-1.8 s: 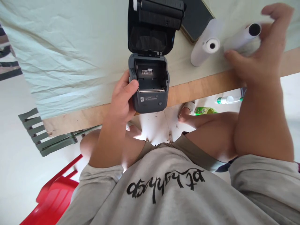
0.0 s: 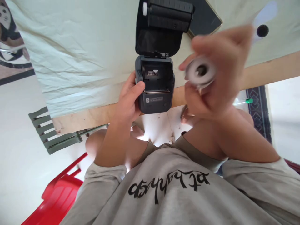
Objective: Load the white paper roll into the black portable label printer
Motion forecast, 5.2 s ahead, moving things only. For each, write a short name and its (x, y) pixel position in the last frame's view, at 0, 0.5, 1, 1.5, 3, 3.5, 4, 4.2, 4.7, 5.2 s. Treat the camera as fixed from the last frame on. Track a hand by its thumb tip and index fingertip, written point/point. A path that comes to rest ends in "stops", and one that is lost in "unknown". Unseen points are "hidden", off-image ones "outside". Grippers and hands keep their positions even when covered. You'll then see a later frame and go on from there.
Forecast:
white paper roll with narrow core: (201, 71) (155, 76) (158, 90) (159, 103) stops
black smartphone: (205, 18) (205, 18) (205, 18) (205, 18) (187, 10) (187, 11) (190, 12) (189, 11) (191, 11) (193, 12)
left hand: (143, 79)/(150, 72) (142, 80)/(147, 71) (155, 95)/(144, 67) (154, 102)/(145, 70) (150, 97)/(140, 67) (150, 98)/(140, 67) (150, 94)/(142, 67) (149, 96)/(141, 67) stops
right hand: (191, 84)/(184, 44) (168, 80)/(164, 79) (180, 93)/(183, 77) (171, 78)/(168, 50) (206, 15)/(209, 1) (199, 12)/(210, 2) outside/(210, 3) outside/(211, 4) outside/(212, 1) (216, 5)/outside

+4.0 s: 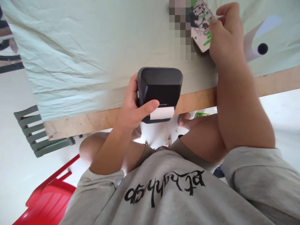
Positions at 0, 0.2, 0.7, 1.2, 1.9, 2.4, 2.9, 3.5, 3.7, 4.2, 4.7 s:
black portable label printer: (160, 94) (160, 94) (160, 94) (160, 94) (159, 93) (160, 93) (161, 94) (158, 96) (160, 92) (162, 88) (162, 89)
white paper roll with narrow core: (162, 113) (162, 113) (162, 113) (162, 113) (162, 113) (163, 113) (163, 112) (160, 114) (162, 104) (161, 96) (206, 66)
left hand: (156, 105)/(148, 76) (155, 106)/(147, 76) (155, 107)/(147, 77) (155, 107)/(147, 77) (156, 103)/(150, 76) (156, 105)/(149, 78) (133, 83)/(152, 79) (137, 83)/(152, 79) (142, 85)/(152, 78) (149, 89)/(154, 75) (147, 88)/(153, 76)
right hand: (213, 15)/(215, 17) (217, 14)/(217, 19) (220, 11)/(218, 16) (223, 21)/(218, 11) (189, 57)/(211, 1) unknown

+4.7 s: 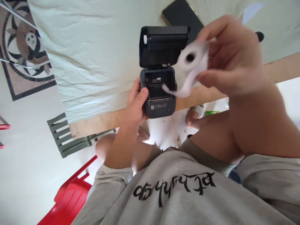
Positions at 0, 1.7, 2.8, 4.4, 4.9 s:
thin white paper roll with wide black core: (255, 30) (272, 20) (192, 77) (161, 97) (163, 108)
left hand: (145, 86)/(150, 76) (145, 85)/(151, 76) (146, 86)/(150, 76) (161, 103)/(147, 71) (157, 105)/(148, 77)
right hand: (193, 75)/(188, 53) (274, 23)/(266, 14) (181, 92)/(176, 58) unknown

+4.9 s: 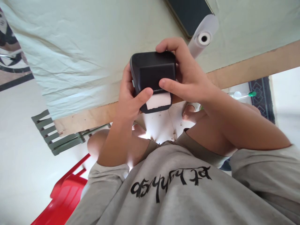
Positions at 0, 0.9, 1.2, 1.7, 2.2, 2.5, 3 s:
black portable label printer: (153, 80) (154, 80) (156, 81) (158, 80) (156, 85) (155, 84) (156, 89)
thin white paper roll with wide black core: (158, 100) (158, 100) (159, 100) (158, 96) (155, 94) (154, 92) (156, 95)
left hand: (152, 96)/(140, 63) (152, 88)/(144, 66) (153, 87)/(147, 66) (155, 93)/(149, 68) (160, 92)/(151, 70) (156, 90)/(149, 72) (156, 92)/(151, 74)
right hand: (162, 83)/(157, 53) (162, 88)/(157, 51) (167, 87)/(160, 52) (166, 85)/(161, 46) (158, 78)/(156, 58) (157, 75)/(155, 59) (160, 76)/(158, 58)

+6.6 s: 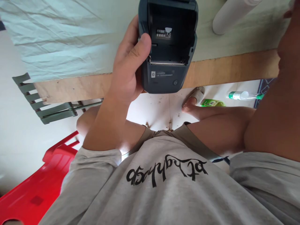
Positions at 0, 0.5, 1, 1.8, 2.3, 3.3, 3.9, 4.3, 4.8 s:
black portable label printer: (167, 45) (167, 43) (167, 41) (167, 43) (168, 42) (168, 40) (165, 41) (166, 38) (168, 43)
white paper roll with narrow core: (232, 15) (232, 15) (241, 4) (223, 39) (230, 32) (252, 6) (175, 33) (167, 59) (168, 59)
left hand: (145, 35)/(165, 18) (147, 38)/(162, 14) (145, 37)/(157, 11) (147, 36)/(161, 13) (146, 37)/(165, 21) (147, 39)/(157, 17) (147, 39)/(160, 23) (149, 47)/(161, 28) (161, 77)/(159, 24)

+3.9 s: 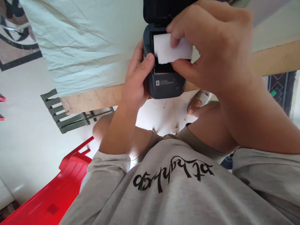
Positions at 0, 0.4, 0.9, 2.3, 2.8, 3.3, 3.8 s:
white paper roll with narrow core: (172, 48) (169, 69) (173, 69) (174, 84) (167, 85) (168, 83) (173, 65)
left hand: (151, 57)/(160, 44) (153, 64)/(161, 48) (164, 84)/(159, 44) (140, 46)/(162, 45) (136, 44)/(156, 52) (133, 40)/(162, 50) (151, 47)/(159, 53)
right hand: (183, 55)/(173, 44) (175, 80)/(175, 80) outside unknown

